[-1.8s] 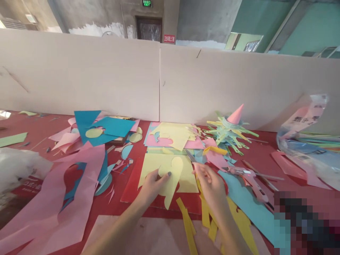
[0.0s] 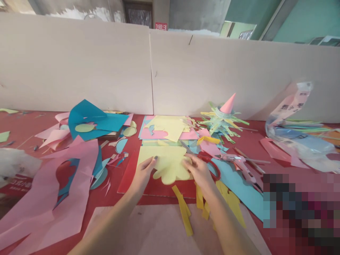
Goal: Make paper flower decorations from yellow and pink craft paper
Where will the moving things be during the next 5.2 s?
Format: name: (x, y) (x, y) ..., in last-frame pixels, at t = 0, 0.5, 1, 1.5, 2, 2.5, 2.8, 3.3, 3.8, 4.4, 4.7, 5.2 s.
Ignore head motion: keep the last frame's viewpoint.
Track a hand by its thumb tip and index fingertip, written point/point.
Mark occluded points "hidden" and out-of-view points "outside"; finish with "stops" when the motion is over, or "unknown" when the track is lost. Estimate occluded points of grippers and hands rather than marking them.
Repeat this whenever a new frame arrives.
pale yellow paper flower: (171, 165) (169, 169) (167, 171) (170, 164) (172, 169) (172, 174) (171, 173) (171, 171) (174, 169) (175, 168) (175, 169) (179, 177)
red-handled scissors: (208, 166) (208, 166) (208, 166) (208, 166) (208, 166) (208, 166) (208, 166) (208, 166) (208, 166) (207, 167) (218, 172) (236, 185)
yellow-handled scissors: hidden hidden hidden hidden hidden hidden hidden hidden hidden (200, 177) (219, 185) (224, 193)
left hand: (158, 158)/(161, 164) (155, 156)/(158, 164) (155, 157)/(157, 164) (139, 151)/(159, 154) (163, 161)/(166, 167) (163, 162)/(166, 168) (161, 160)/(163, 166) (157, 158)/(161, 165) (157, 159)/(167, 161) (164, 163)/(161, 171) (164, 163)/(161, 172) (168, 172)/(167, 184)
right hand: (183, 159)/(182, 155) (181, 161)/(180, 159) (178, 165)/(175, 167) (183, 159)/(179, 156) (177, 166)/(172, 161) (175, 173)/(170, 165) (177, 171)/(172, 161) (186, 164)/(180, 163) (190, 157)/(181, 160) (209, 173)/(211, 173) (233, 186)/(233, 185) (221, 188)/(217, 182)

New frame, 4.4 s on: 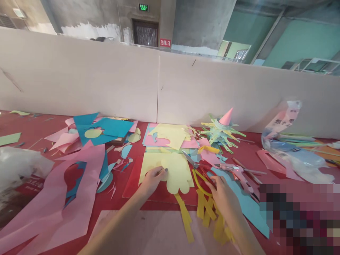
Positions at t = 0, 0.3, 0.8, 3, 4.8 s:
pale yellow paper flower: (178, 174) (179, 176) (183, 183) (178, 173) (175, 176)
red-handled scissors: (208, 175) (218, 180) (235, 192) (229, 191) (229, 191)
yellow-handled scissors: (202, 183) (219, 192) (223, 199) hidden (232, 204)
left hand: (168, 169)/(165, 177) (169, 169)/(165, 177) (173, 178)/(172, 189) (164, 167)/(166, 176) (160, 165)/(165, 168)
right hand: (209, 181)/(211, 181) (232, 195)/(232, 193) (221, 196)/(217, 190) (200, 145)/(186, 151) (190, 170)/(184, 171)

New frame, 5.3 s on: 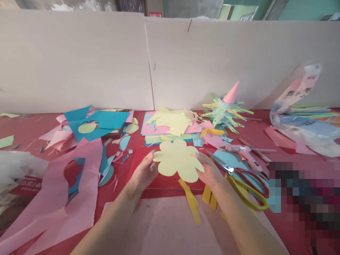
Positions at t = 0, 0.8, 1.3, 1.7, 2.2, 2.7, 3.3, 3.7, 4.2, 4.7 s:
pale yellow paper flower: (178, 160) (172, 158) (173, 154) (174, 159) (179, 158) (175, 159) (170, 160) stops
left hand: (155, 153)/(152, 164) (153, 148)/(165, 152) (166, 155)/(170, 159) (167, 155)/(171, 162) (182, 172)/(174, 145) (181, 169)/(174, 148) (174, 160)/(172, 156) (170, 156)/(169, 161) (171, 158)/(169, 162) (171, 157)/(171, 161)
right hand: (195, 153)/(192, 159) (187, 158)/(183, 160) (185, 153)/(180, 156) (189, 151)/(184, 152) (188, 151)/(187, 157) (192, 152)/(175, 157) (183, 154)/(181, 161) (183, 153)/(182, 157) (180, 157)/(180, 162) (181, 156)/(180, 158)

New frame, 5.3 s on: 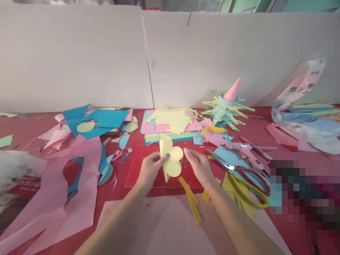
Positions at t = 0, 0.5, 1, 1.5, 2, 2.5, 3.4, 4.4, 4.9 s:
pale yellow paper flower: (171, 158) (171, 158) (171, 158) (173, 161) (171, 170) (173, 163) (181, 155) (175, 167) (178, 160)
left hand: (168, 156)/(168, 158) (169, 156)/(170, 156) (170, 156)/(170, 158) (167, 154)/(169, 161) (166, 153)/(166, 156) (176, 160)/(174, 156) (182, 172)/(182, 173) (175, 160)/(176, 159) (173, 157)/(167, 147)
right hand: (185, 151)/(188, 163) (185, 151)/(187, 163) (186, 150)/(185, 161) (181, 155)/(183, 162) (177, 161)/(181, 170) (180, 156)/(184, 165) (187, 149)/(188, 156) (179, 156)/(185, 164) (183, 152)/(193, 161)

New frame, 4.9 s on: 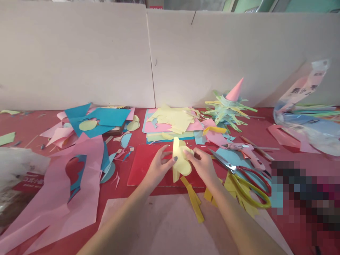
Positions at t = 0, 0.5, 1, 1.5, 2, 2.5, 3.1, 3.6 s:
pale yellow paper flower: (181, 159) (180, 162) (175, 156) (180, 150) (178, 151) (177, 148) (176, 149) (176, 151)
left hand: (176, 156)/(169, 146) (168, 150)/(176, 146) (169, 154)/(167, 153) (156, 145)/(159, 146) (164, 150)/(165, 152) (162, 150)/(163, 150) (162, 150)/(163, 150) (160, 150)/(157, 143)
right hand: (186, 152)/(195, 161) (192, 148)/(201, 160) (184, 153)/(184, 156) (190, 149)/(188, 149) (193, 146)/(188, 149) (197, 145)/(195, 153) (196, 145)/(200, 157) (195, 146)/(196, 155)

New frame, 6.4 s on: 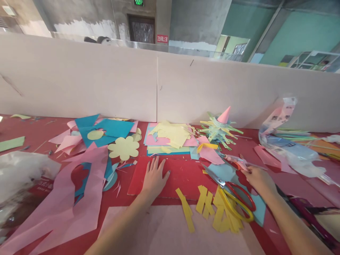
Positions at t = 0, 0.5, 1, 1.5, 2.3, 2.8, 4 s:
right hand: (243, 170)/(245, 174) (238, 166)/(241, 163) (183, 149)/(181, 146) (176, 143)/(175, 143) (160, 133)/(162, 135) (150, 136)/(150, 136) (172, 135)/(171, 137)

